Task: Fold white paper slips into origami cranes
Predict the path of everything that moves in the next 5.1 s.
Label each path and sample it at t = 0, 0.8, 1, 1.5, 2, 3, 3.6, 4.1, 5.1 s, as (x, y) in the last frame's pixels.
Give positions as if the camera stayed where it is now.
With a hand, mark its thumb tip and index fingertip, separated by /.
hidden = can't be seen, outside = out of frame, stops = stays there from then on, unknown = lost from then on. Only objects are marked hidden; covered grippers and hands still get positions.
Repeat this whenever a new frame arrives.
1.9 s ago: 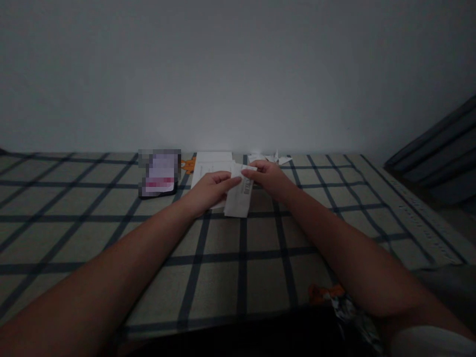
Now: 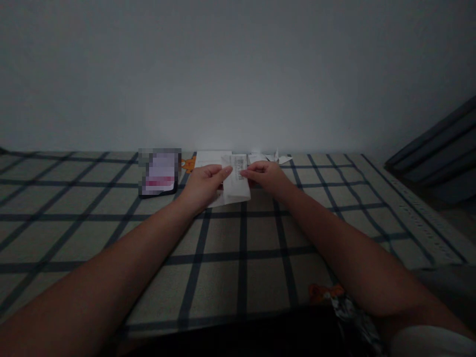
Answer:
white printed paper slip: (236, 178) (234, 184) (238, 185) (239, 182) (237, 181) (237, 166) (230, 170) (227, 169) (225, 175)
right hand: (240, 173)/(244, 178) (241, 172)/(240, 176) (242, 169)/(245, 175) (245, 164)/(249, 171) (244, 165)/(245, 168) (243, 171)/(245, 174) (240, 176)/(243, 180) (239, 178)/(241, 181) (239, 176)/(238, 177)

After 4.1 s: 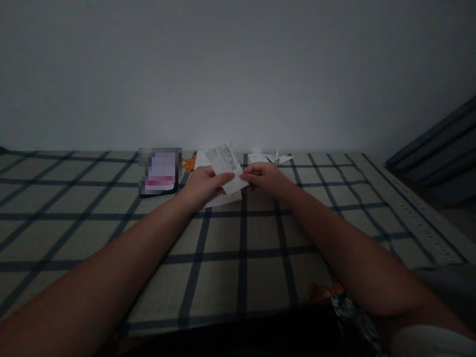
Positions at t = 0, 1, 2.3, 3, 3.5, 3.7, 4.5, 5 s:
white printed paper slip: (228, 169) (225, 175) (229, 181) (238, 187) (239, 191) (236, 187) (236, 187) (239, 192)

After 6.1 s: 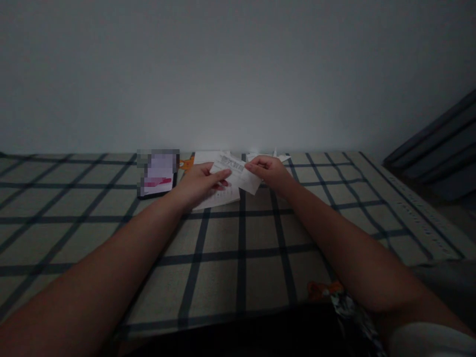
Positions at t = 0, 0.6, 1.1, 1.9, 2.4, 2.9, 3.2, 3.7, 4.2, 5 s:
white printed paper slip: (236, 173) (237, 165) (226, 169) (234, 169) (234, 176) (235, 185) (231, 177) (229, 177) (230, 177) (233, 174)
right hand: (245, 166)/(248, 172) (242, 168)/(249, 175) (243, 171)/(237, 160) (241, 168)/(246, 177) (240, 169)/(243, 173) (238, 176)/(242, 180) (240, 171)/(242, 172) (239, 181)/(243, 180) (237, 181)/(244, 182) (239, 172)/(242, 175)

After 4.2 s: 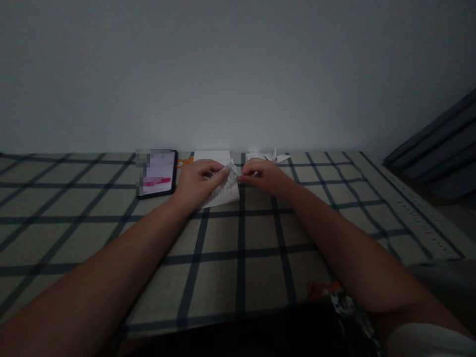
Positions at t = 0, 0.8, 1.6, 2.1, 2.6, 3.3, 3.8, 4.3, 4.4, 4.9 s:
white printed paper slip: (229, 177) (232, 174) (231, 180) (232, 181) (232, 181) (234, 191) (235, 192) (236, 190) (233, 187) (215, 168)
left hand: (228, 172)/(227, 174) (231, 170)/(228, 173) (234, 176)/(231, 180) (234, 177)/(231, 179) (232, 176)/(228, 180) (235, 178)/(233, 181) (235, 177)/(233, 178) (234, 176)/(232, 178) (231, 173)/(230, 176) (211, 157)/(210, 160)
right hand: (236, 180)/(243, 182) (239, 171)/(241, 175) (239, 174)/(242, 176) (239, 173)/(240, 174) (239, 175)/(240, 176) (237, 179)/(239, 180) (238, 180)/(239, 180) (241, 180)/(240, 180) (242, 179)/(242, 180) (248, 177)/(250, 179)

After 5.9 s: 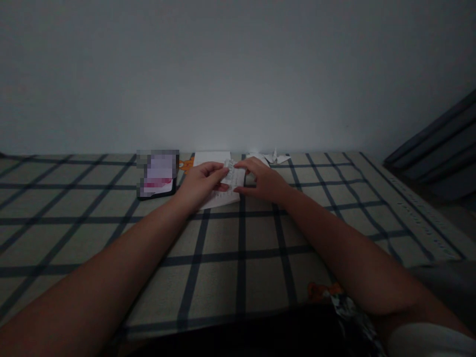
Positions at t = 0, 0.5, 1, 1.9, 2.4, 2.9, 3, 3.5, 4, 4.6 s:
white printed paper slip: (234, 176) (234, 171) (236, 165) (242, 164) (241, 159) (234, 156) (234, 155) (229, 153) (230, 161) (233, 161)
left hand: (231, 170)/(229, 172) (229, 166)/(230, 170) (228, 171)/(227, 159) (237, 185)/(231, 165) (221, 168)/(225, 179) (208, 157)/(212, 159) (208, 156)/(212, 158) (207, 161)/(207, 157) (211, 161)/(211, 152) (229, 168)/(223, 169)
right hand: (235, 192)/(233, 169) (241, 174)/(237, 171) (249, 161)/(250, 165) (254, 154)/(260, 161) (259, 155)/(265, 160) (258, 161)/(262, 163) (257, 160)/(262, 161) (255, 167)/(245, 162) (247, 164)/(250, 170) (246, 163)/(251, 159)

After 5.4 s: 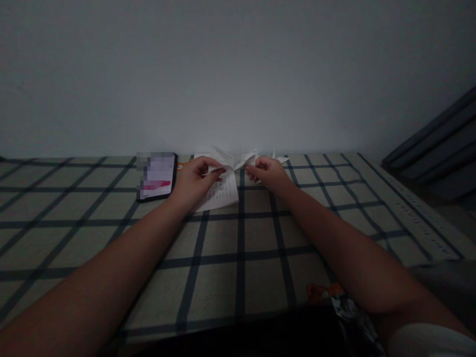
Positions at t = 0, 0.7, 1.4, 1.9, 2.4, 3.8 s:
white printed paper slip: (234, 161) (238, 164) (235, 177) (236, 179) (238, 177) (227, 155)
left hand: (225, 171)/(220, 168) (225, 176)/(224, 174) (215, 186)/(227, 181) (216, 185)/(228, 181) (219, 187)/(231, 184) (220, 167)/(213, 161)
right hand: (244, 167)/(254, 174) (261, 151)/(254, 160) (241, 182)/(238, 176) (241, 182)/(240, 177) (244, 175)/(246, 177) (245, 168)/(245, 164)

